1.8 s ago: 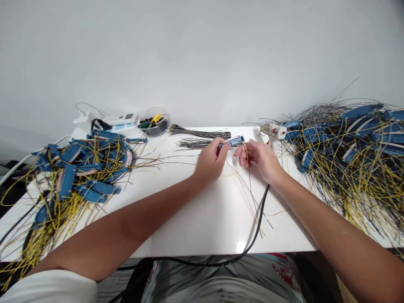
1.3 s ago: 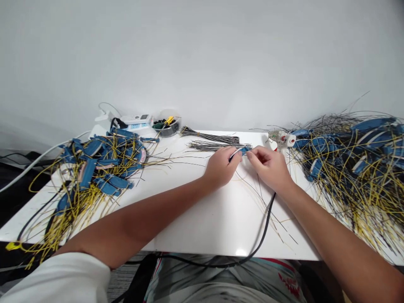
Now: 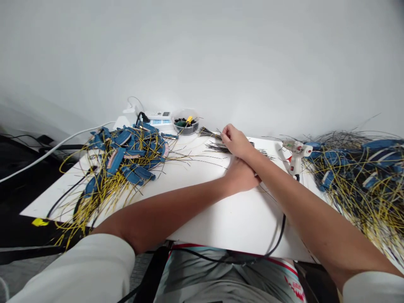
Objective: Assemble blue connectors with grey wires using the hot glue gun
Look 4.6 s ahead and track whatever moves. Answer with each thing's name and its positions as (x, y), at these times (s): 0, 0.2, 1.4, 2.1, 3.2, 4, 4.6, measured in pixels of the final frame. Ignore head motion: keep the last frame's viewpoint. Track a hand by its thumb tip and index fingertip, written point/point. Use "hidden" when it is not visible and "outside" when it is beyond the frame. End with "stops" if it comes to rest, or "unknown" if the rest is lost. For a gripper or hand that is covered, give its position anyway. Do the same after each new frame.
blue connector with thin wires: (256, 175) (258, 169) (262, 161) stops
thin grey wire: (222, 134) (235, 115) (270, 156) (268, 159) (271, 161) stops
left hand: (261, 172)/(264, 162) (260, 170)/(263, 160) (264, 159)/(264, 158) (263, 160)/(263, 162) (268, 164)/(265, 167) stops
right hand: (223, 135)/(224, 136) (236, 117)/(237, 120) (275, 154)/(273, 160) (272, 158)/(272, 164) (275, 160)/(277, 165) (280, 161)/(280, 168) (278, 162)/(279, 168)

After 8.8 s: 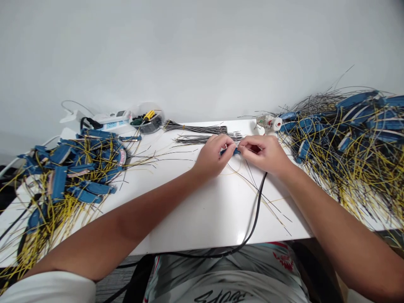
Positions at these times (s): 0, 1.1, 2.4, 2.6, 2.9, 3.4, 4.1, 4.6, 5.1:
blue connector with thin wires: (233, 151) (233, 150) (230, 149) (228, 145) (230, 149) (227, 145) (239, 150) (222, 136) (222, 136)
white hot glue gun: (270, 124) (270, 124) (270, 124) (270, 124) (270, 124) (270, 124) (266, 128) (259, 135) (252, 139)
left hand: (234, 146)/(232, 152) (232, 146)/(236, 145) (230, 149)/(231, 149) (225, 146)/(229, 145) (225, 147)/(228, 154) (222, 141)/(224, 151) (238, 150)/(238, 155) (222, 139)/(227, 137) (224, 139)/(228, 139)

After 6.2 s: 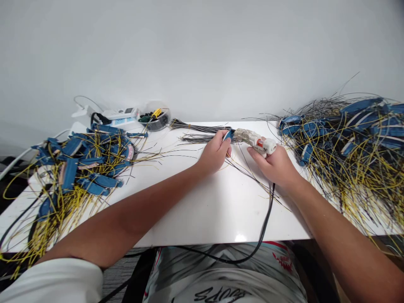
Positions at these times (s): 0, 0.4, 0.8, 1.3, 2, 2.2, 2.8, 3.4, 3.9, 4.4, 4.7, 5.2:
blue connector with thin wires: (228, 135) (228, 134) (228, 135) (228, 135) (228, 135) (228, 135) (229, 135) (228, 133) (229, 135) (246, 156) (243, 161) (247, 173)
white hot glue gun: (256, 141) (256, 140) (256, 141) (256, 141) (256, 141) (257, 141) (256, 142) (259, 140) (260, 140) (274, 133) stops
left hand: (230, 138)/(233, 139) (229, 138)/(233, 139) (230, 139)/(233, 138) (229, 139)/(233, 138) (230, 139)/(233, 138) (230, 139)/(233, 138) (230, 139)/(232, 135) (228, 139)/(232, 136) (229, 139)/(234, 135) (240, 160)/(248, 157) (236, 163)/(242, 167) (239, 176)/(237, 179)
right hand: (249, 150)/(254, 154) (249, 150)/(253, 154) (249, 151)/(254, 155) (249, 151)/(253, 154) (250, 151)/(252, 154) (250, 150)/(256, 157) (250, 152)/(256, 156) (252, 150)/(256, 154) (252, 150)/(258, 155) (267, 137)/(268, 137) (293, 127)/(299, 115) (232, 160)/(229, 160)

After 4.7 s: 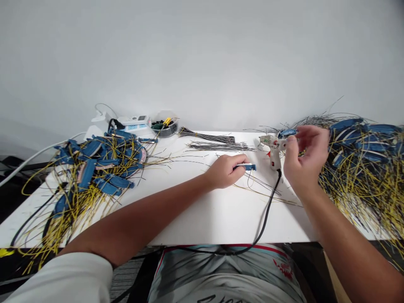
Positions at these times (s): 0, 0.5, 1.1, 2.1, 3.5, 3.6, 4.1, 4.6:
blue connector with thin wires: (247, 167) (251, 178) (237, 147) (235, 144) (241, 146) stops
left hand: (241, 168)/(246, 172) (244, 180)/(241, 183) (237, 149)/(237, 154) (236, 146)/(238, 151) (242, 146)/(240, 157) (242, 146)/(240, 157) (243, 146)/(240, 158) (246, 150)/(239, 158)
right hand: (290, 139)/(295, 129) (236, 166)/(233, 166) (253, 142)/(252, 153) (251, 148)/(249, 155) (246, 156)/(247, 162) stops

